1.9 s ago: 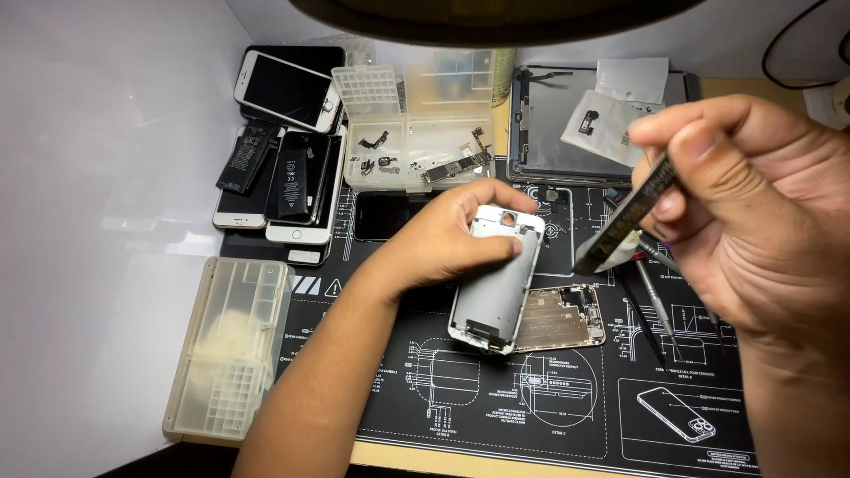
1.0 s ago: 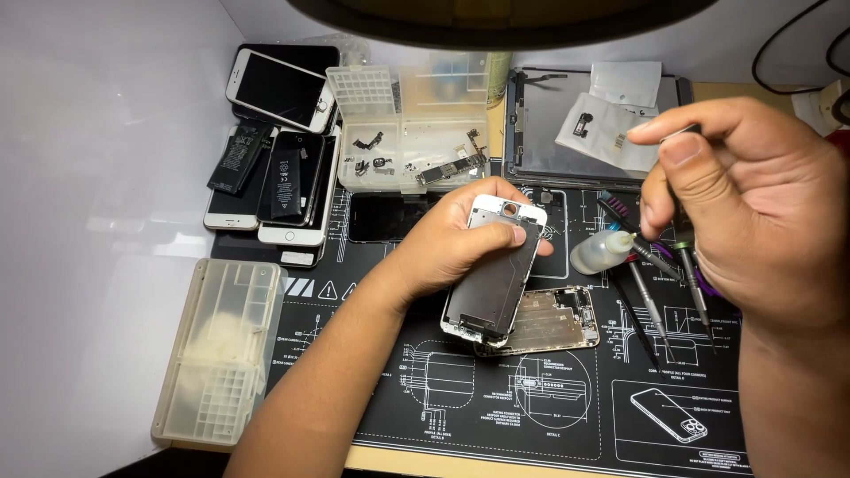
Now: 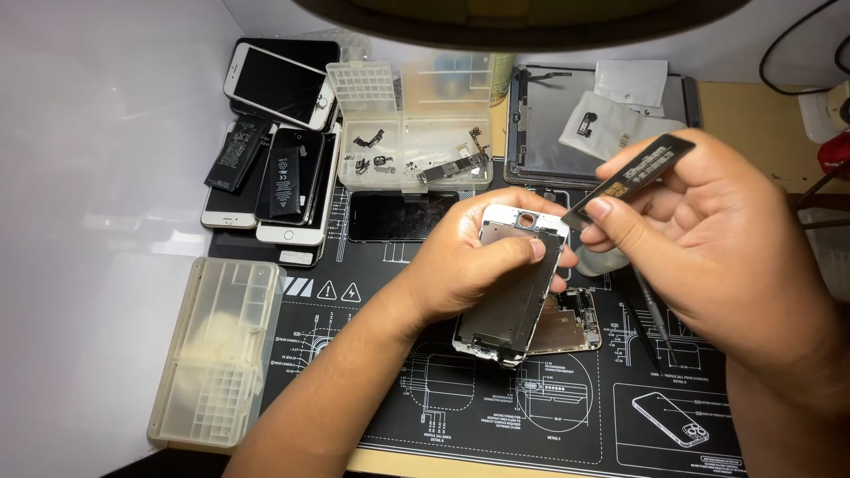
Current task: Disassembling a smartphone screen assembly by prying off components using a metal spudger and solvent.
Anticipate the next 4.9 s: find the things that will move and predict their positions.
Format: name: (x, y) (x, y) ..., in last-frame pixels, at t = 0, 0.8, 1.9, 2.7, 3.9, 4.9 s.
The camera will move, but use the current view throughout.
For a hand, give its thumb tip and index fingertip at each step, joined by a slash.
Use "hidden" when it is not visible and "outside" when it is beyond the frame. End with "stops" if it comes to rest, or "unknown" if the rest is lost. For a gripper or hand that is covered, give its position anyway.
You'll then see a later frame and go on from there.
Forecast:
white-framed phone screen assembly: (511, 283) (504, 284) (502, 292) (494, 298) (498, 297) (477, 271)
flat black metal spudger: (624, 182) (581, 215) (584, 209) (578, 212) (569, 204) (513, 167)
left hand: (541, 248)/(564, 220) (534, 247)/(556, 225) (537, 264)/(553, 251) (536, 271)/(547, 257) (550, 246)/(549, 248) (517, 205)/(505, 211)
right hand: (595, 212)/(604, 177) (565, 224)/(566, 210) (574, 235)/(565, 216) (565, 235)/(548, 208) (556, 239)/(566, 244) (618, 297)/(602, 244)

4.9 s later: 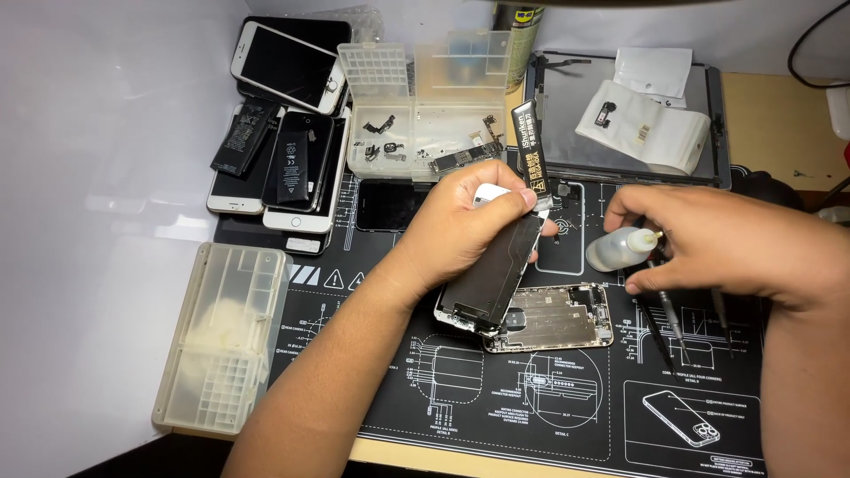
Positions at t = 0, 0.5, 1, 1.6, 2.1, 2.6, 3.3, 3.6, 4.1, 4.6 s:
flat black metal spudger: (533, 155) (514, 150) (517, 153) (519, 157) stops
translucent solvent squeeze bottle: (620, 248) (641, 219) (630, 223) (619, 233) stops
right hand: (633, 293)/(619, 238) (643, 250)/(605, 204) (630, 256)/(611, 198) (620, 266)/(602, 216) stops

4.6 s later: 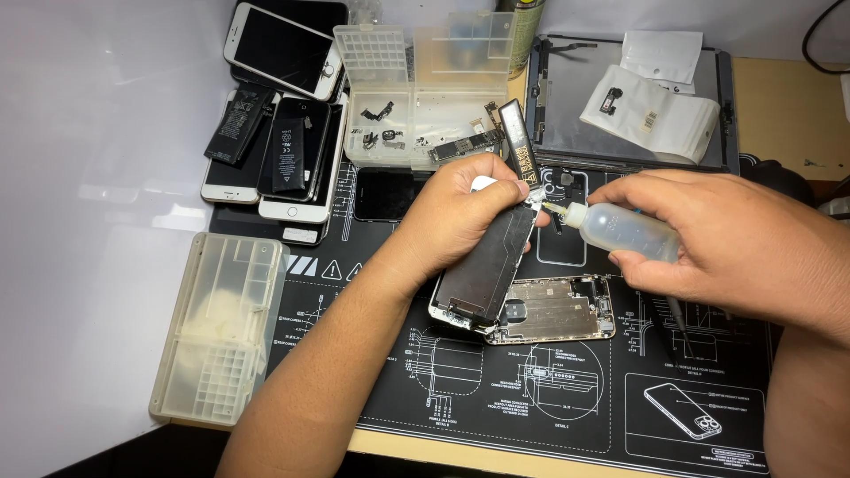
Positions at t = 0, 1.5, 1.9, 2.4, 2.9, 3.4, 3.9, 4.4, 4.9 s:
white-framed phone screen assembly: (486, 255) (484, 251) (483, 250) (483, 252) (493, 275) (488, 280) (483, 276) (477, 276) (475, 281)
flat black metal spudger: (522, 149) (518, 147) (518, 146) (520, 150) (550, 174) (564, 190) (566, 182) (559, 189) (560, 196)
translucent solvent squeeze bottle: (627, 230) (653, 195) (716, 179) stops
left hand: (526, 188)/(515, 196) (523, 182)/(511, 194) (523, 184)/(511, 194) (524, 187)/(514, 196) (545, 212)/(539, 218) (552, 225)/(543, 230) (532, 175)/(544, 226) (520, 160)/(540, 238) (529, 188)/(532, 231)
right hand: (622, 263)/(602, 206) (665, 221)/(652, 181) (720, 210)/(721, 152) (696, 222)/(710, 106) (584, 192)/(569, 159) (563, 222)/(575, 201) (555, 213)/(571, 201) (548, 219)/(566, 209) (551, 230)/(561, 215)

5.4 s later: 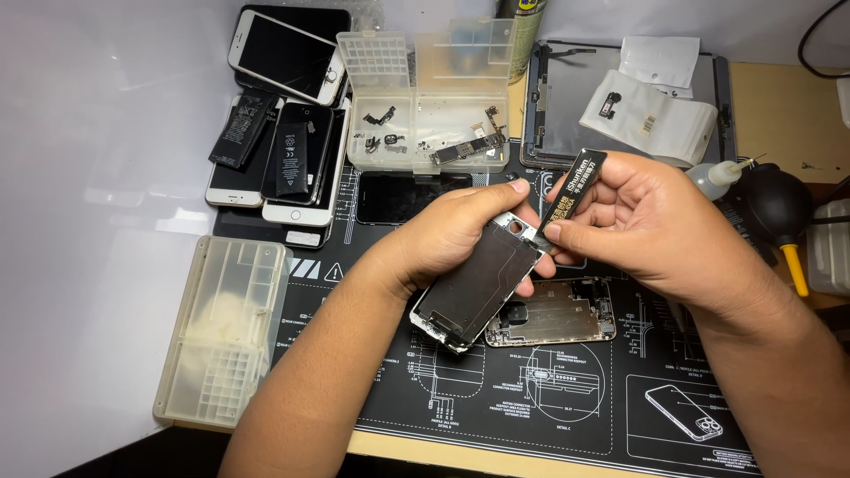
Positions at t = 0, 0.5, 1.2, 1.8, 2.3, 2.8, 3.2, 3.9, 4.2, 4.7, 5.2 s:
right hand: (551, 235)/(542, 196) (551, 220)/(554, 196) (549, 218)/(561, 200) (548, 221)/(554, 197) (550, 222)/(541, 189) (550, 219)/(547, 195) (545, 221)/(547, 202) (545, 224)/(541, 202) (547, 223)/(550, 201) (543, 223)/(548, 205) (547, 220)/(568, 216)

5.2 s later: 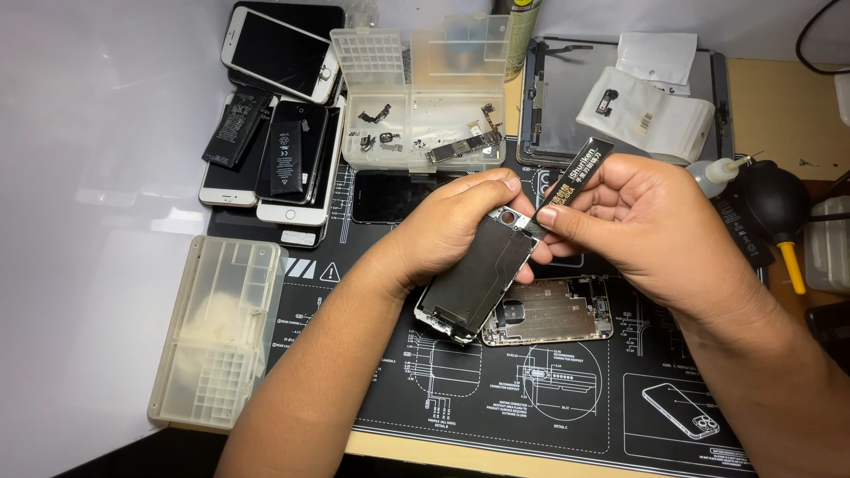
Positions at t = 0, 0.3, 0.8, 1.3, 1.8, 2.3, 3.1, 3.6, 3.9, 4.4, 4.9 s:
right hand: (543, 218)/(564, 214) (543, 220)/(559, 212) (539, 221)/(565, 224) (532, 217)/(544, 211) (540, 215)/(554, 208) (538, 220)/(558, 215) (540, 221)/(557, 213) (540, 221)/(558, 212) (538, 220)/(554, 212) (539, 222)/(537, 204) (532, 222)/(545, 215)

